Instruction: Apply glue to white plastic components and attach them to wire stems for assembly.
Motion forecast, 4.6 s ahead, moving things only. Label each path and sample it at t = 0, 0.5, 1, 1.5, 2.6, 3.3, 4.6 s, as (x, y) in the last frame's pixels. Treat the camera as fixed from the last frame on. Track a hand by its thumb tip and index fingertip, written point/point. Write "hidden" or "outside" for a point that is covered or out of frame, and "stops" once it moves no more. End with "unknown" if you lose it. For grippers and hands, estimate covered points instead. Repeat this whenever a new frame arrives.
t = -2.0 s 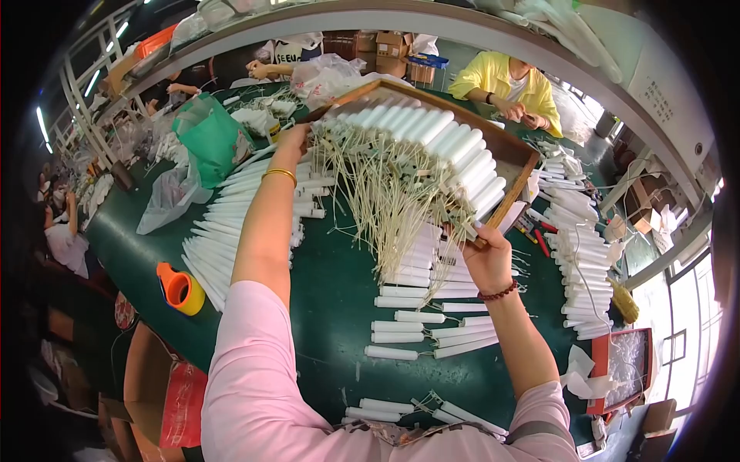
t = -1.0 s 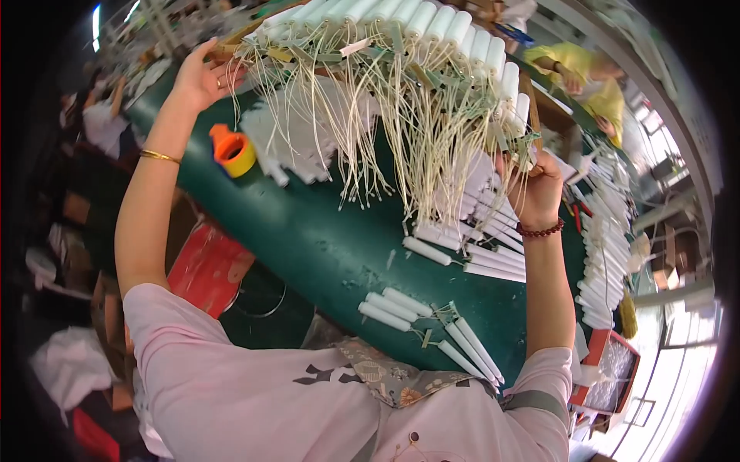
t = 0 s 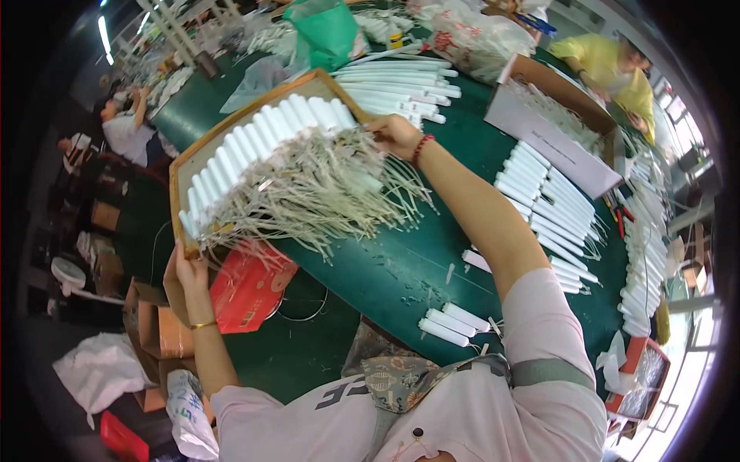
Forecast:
wooden tray of wired white tubes: (272, 156) (269, 154) (253, 149) (263, 152) stops
wired pair of white tubes: (507, 273) (507, 273) (507, 273) (507, 273) (507, 273) (507, 273) (513, 259)
left hand: (178, 240)/(187, 230) (181, 232)/(191, 225) (172, 248)/(189, 238) (432, 358)/(451, 322) (486, 212)/(489, 194) (486, 228)/(486, 222) (484, 255)/(497, 205)
right hand: (365, 126)/(358, 127) (390, 116)/(384, 103) (562, 227)/(550, 216) (520, 386)/(538, 344) (556, 265)/(557, 257) (541, 255)/(546, 247) (550, 269)/(549, 262)

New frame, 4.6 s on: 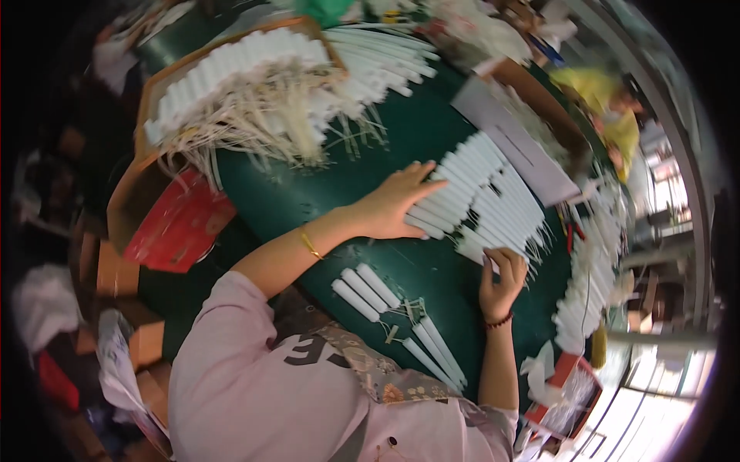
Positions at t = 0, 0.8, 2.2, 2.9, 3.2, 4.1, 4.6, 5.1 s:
left hand: (422, 227)/(446, 180) (443, 107)/(449, 110) (276, 52)/(281, 46) (380, 164)/(390, 157) (376, 163)/(385, 155) (377, 162)/(384, 157) (377, 165)/(384, 158) (379, 168)/(388, 162)
right hand: (488, 259)/(489, 252) (557, 267)/(560, 258) (493, 267)/(490, 261) (342, 85)/(354, 80) (344, 68)/(349, 74) (333, 80)/(342, 86) (333, 83)/(347, 87) (353, 75)/(351, 84)

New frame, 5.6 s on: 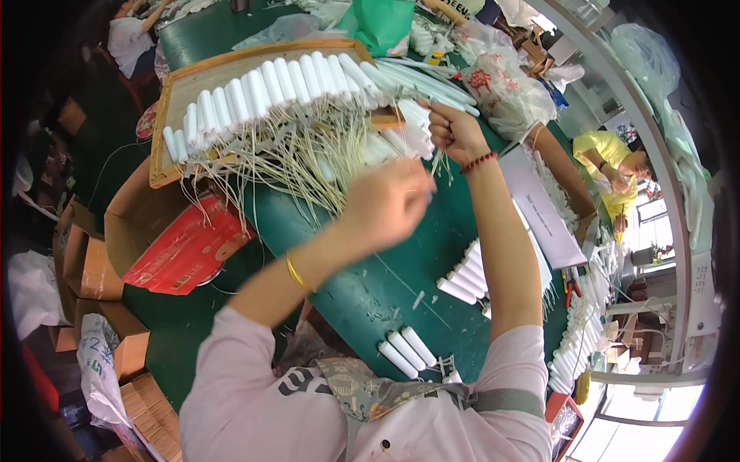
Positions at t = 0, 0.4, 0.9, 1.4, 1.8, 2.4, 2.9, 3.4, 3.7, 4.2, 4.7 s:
bunch of short white tubes with wires: (364, 79) (362, 77) (417, 104) (493, 299) (459, 345) (446, 347) (434, 346) (423, 348) stops
long white tapered tube: hidden hidden hidden hidden hidden hidden (564, 386) (557, 369) (563, 358) (562, 374) (562, 374)
left hand: (419, 186)/(425, 179) (373, 101)/(374, 97) (338, 95)/(355, 96) (480, 191)/(485, 201) (462, 341)/(485, 328) (433, 361)/(477, 337) (429, 356)/(464, 334) (477, 359)/(488, 351) (479, 343)/(480, 340) (491, 342)/(497, 338) (496, 342)/(497, 339)
right hand: (429, 103)/(412, 103) (422, 109)/(406, 110) (467, 67)/(445, 64) (542, 269)/(513, 267) (494, 375)/(489, 365) (492, 392)/(489, 378) (492, 395)/(493, 376) (549, 370)/(554, 360) (550, 363)/(556, 358) (522, 377)/(525, 370) (516, 373)/(527, 361)

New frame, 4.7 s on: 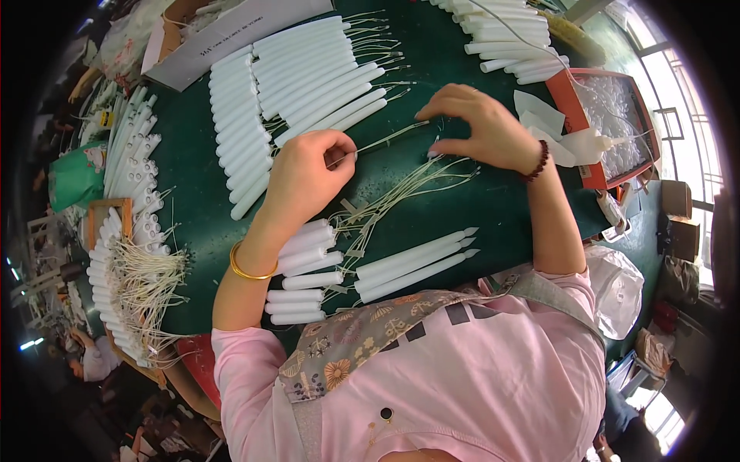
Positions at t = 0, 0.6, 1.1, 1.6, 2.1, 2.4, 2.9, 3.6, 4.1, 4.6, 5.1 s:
short white base with wire: hidden hidden (259, 225) (247, 219) (237, 213) (235, 212) (241, 209) (261, 197) (255, 213) stops
long white tapered tube: (504, 64) (486, 49) (447, 88) (405, 129) (377, 153) (375, 151) (367, 151) (338, 140) stops
short white base with wire: hidden hidden hidden (289, 232) (289, 232) (289, 232) (289, 232) (289, 232) (310, 233) (246, 243) (251, 244)
left hand: (350, 160)/(348, 155) (345, 163)/(345, 158) (348, 159)/(346, 153) (291, 161)/(285, 157) (303, 193)/(301, 183) (300, 187)/(293, 186) (301, 181)/(299, 181) (260, 198)/(247, 181) (322, 232)/(321, 219) (316, 223)/(318, 210) (329, 203)/(330, 202)
right hand: (435, 141)/(426, 115) (469, 65)/(458, 50) (439, 107)/(425, 96) (439, 121)/(422, 99) (415, 139)/(401, 124) (413, 141)/(409, 125) (414, 144)/(405, 128) (371, 126)/(374, 114) (400, 216)/(408, 209) (396, 197)/(396, 181) (430, 212)/(426, 199)

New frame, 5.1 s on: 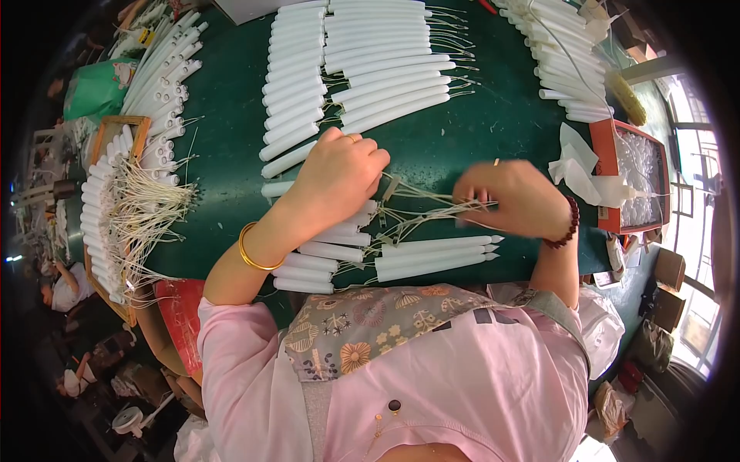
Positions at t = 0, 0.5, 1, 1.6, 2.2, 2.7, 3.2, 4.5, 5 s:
short white base with wire: (281, 188) (283, 183) (292, 182) (296, 179) (287, 179) (293, 177) (303, 180) (300, 178) (278, 181)
left hand: (371, 171)/(373, 170) (379, 174)/(377, 173) (402, 196)/(382, 189) (395, 208)/(403, 201) (383, 175)/(381, 176) (439, 206)/(423, 195) (415, 196)/(408, 195) (426, 170)/(422, 155) (375, 149)/(371, 148)
right hand: (469, 207)/(470, 194) (426, 189)/(434, 180) (462, 200)/(470, 190) (491, 187)/(486, 175) (500, 195)/(507, 183) (480, 186)/(483, 186) (496, 177)/(499, 176) (498, 135)/(496, 129) (485, 135)/(483, 127)

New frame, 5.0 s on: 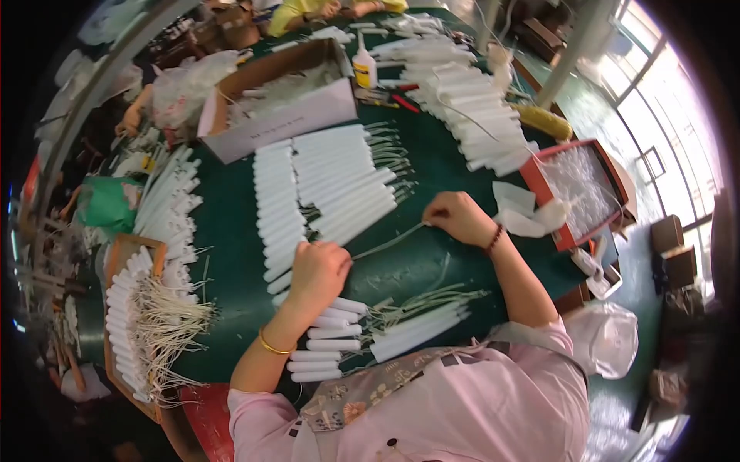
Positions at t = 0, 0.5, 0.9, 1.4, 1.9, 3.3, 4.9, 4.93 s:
long white tapered tube: (490, 159) (477, 166) (436, 194) (415, 229) (388, 252) (395, 238) (362, 245) (362, 245)
left hand: (349, 262)/(346, 262) (358, 260)/(353, 259) (356, 260)/(353, 257) (334, 277)/(332, 269) (337, 272)/(334, 271) (333, 271)/(335, 268) (345, 309)/(346, 298) (346, 309)/(348, 297)
right hand: (430, 225)/(427, 219) (473, 175)/(464, 166) (427, 211)/(417, 202) (429, 228)/(420, 219) (417, 248)/(395, 239) (425, 235)/(418, 222) (388, 301)/(387, 287) (388, 298)/(388, 283)

